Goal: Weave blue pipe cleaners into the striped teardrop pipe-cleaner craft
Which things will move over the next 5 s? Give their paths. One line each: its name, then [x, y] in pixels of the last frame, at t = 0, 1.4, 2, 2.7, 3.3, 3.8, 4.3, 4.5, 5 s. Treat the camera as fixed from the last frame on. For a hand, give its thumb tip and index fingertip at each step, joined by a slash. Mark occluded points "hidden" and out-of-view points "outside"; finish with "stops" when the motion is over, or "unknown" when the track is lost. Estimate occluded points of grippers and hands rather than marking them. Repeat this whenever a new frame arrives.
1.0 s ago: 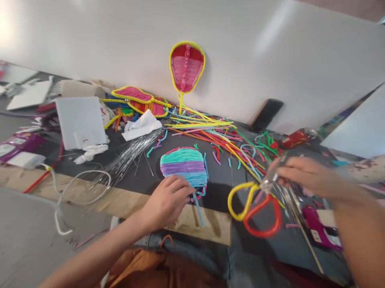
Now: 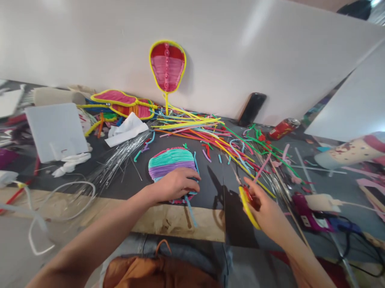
striped teardrop pipe-cleaner craft (green, purple, blue): [173, 169] [174, 169] [176, 172] [176, 172] [179, 172] [178, 158] [183, 152] [183, 150] [185, 149]
scissors with yellow and red handles: [247, 200] [223, 208] [284, 175] stops
left hand: [194, 187]/[197, 194] [197, 176]/[199, 180] [185, 164]/[186, 163] [182, 163]/[183, 156] [167, 152]/[167, 148] [161, 139]/[160, 138] [175, 153]/[172, 139] [172, 148]/[170, 140] [170, 147]/[171, 139]
right hand: [245, 200]/[242, 180] [224, 209]/[216, 194] [287, 172]/[284, 174] [213, 164]/[209, 166] [203, 178]/[202, 185] [199, 176]/[196, 170] [204, 170]/[200, 171] [205, 167]/[201, 176] [211, 172]/[201, 172]

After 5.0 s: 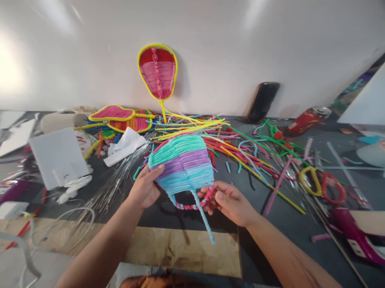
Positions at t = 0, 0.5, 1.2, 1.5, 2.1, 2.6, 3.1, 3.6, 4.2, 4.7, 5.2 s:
striped teardrop pipe-cleaner craft (green, purple, blue): [182, 166] [211, 162] [199, 164] [207, 157] [202, 161] [200, 160] [194, 152] [199, 154] [202, 161] [190, 149] [180, 152]
left hand: [166, 164]/[168, 154] [184, 189]/[191, 166] [186, 185]/[191, 178] [190, 190]/[196, 192] [186, 189]/[191, 193] [188, 186]/[188, 186] [184, 181]/[185, 182] [186, 185]/[190, 181] [190, 183]/[190, 187] [184, 181]/[186, 179] [172, 177]/[175, 178]
right hand: [215, 195]/[204, 192] [209, 198]/[205, 199] [217, 179]/[214, 184] [219, 177]/[218, 181] [217, 180]/[215, 185] [217, 180]/[212, 184] [212, 186]/[208, 180] [213, 183]/[213, 184] [217, 190]/[214, 182] [213, 180]/[213, 184] [230, 169]/[225, 167]

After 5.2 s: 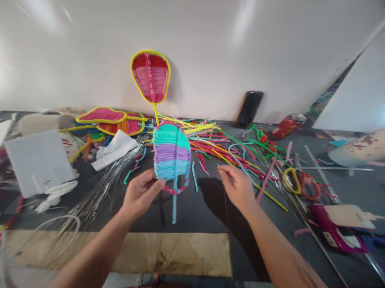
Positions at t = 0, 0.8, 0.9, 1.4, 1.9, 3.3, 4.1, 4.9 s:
striped teardrop pipe-cleaner craft (green, purple, blue): [172, 155] [199, 187] [199, 186] [194, 182] stops
long light-blue pipe cleaner: [237, 146] [266, 135] [270, 134] [284, 168] [203, 188] [221, 194] [225, 192] [216, 198]
left hand: [164, 180]/[167, 181] [184, 200]/[191, 191] [187, 206]/[194, 195] [181, 195]/[188, 190] [185, 200]/[193, 192] [190, 206]/[192, 207] [187, 208]/[187, 212] [182, 198]/[184, 201]

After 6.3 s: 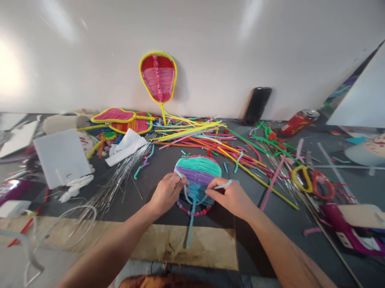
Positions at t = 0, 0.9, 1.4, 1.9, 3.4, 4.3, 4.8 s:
striped teardrop pipe-cleaner craft (green, purple, blue): [197, 180] [198, 179] [199, 178] [199, 177] [199, 177] [199, 173] [197, 168]
long light-blue pipe cleaner: [202, 198] [204, 193] [205, 194] [204, 195] [201, 186] [200, 191] [199, 186]
left hand: [185, 179]/[188, 187] [191, 193]/[192, 195] [195, 194]/[197, 195] [195, 192]/[198, 196] [199, 185]/[194, 198] [186, 180]/[188, 185] [183, 177]/[183, 181]
right hand: [207, 190]/[209, 193] [208, 190]/[207, 190] [209, 198]/[206, 196] [208, 195]/[206, 199] [201, 190]/[199, 189] [211, 185]/[212, 193] [211, 180]/[211, 186]

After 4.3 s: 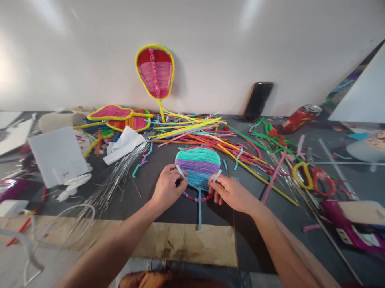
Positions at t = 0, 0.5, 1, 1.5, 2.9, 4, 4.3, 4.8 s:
striped teardrop pipe-cleaner craft (green, purple, blue): [197, 170] [196, 165] [193, 160] [197, 156] [188, 156] [183, 153] [183, 153] [190, 156]
long light-blue pipe cleaner: [199, 189] [198, 184] [191, 177] [196, 180] [190, 181] stops
left hand: [185, 178]/[187, 183] [182, 175]/[181, 179] [176, 165]/[173, 159] [178, 175]/[176, 182] [191, 183]/[190, 180] [189, 179]/[187, 178] [190, 179]/[186, 178] [191, 181]/[189, 180]
right hand: [210, 182]/[211, 190] [210, 178]/[210, 183] [207, 180]/[207, 178] [207, 174]/[206, 182] [210, 177]/[209, 174] [205, 181]/[208, 185] [206, 180]/[209, 184] [206, 185]/[206, 180]

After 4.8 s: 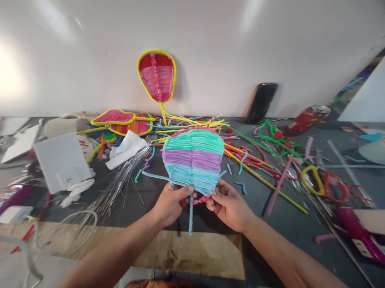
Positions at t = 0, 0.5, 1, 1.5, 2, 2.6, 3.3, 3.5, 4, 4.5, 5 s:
striped teardrop pipe-cleaner craft (green, purple, blue): [193, 162] [190, 161] [194, 164] [204, 163] [205, 162] [204, 163] [204, 162] [203, 163] [199, 165] stops
long light-blue pipe cleaner: [191, 186] [191, 186] [196, 188] [203, 186] [203, 186] [204, 186] [204, 186] [204, 186] [199, 191] stops
left hand: [195, 187]/[192, 186] [194, 187]/[193, 185] [197, 188]/[194, 188] [190, 181]/[185, 175] [184, 178]/[181, 177] [183, 179]/[179, 182] [182, 178]/[178, 180] [183, 178]/[178, 181] [197, 191]/[196, 190] [197, 189]/[195, 193] [196, 187]/[194, 191]
right hand: [210, 192]/[210, 187] [208, 191]/[205, 190] [205, 193]/[208, 193] [206, 188]/[206, 187] [207, 188]/[206, 188] [208, 187]/[208, 187] [210, 187]/[209, 188] [208, 188]/[209, 189] [204, 193]/[207, 199] [204, 191]/[204, 195] [203, 193]/[204, 196]

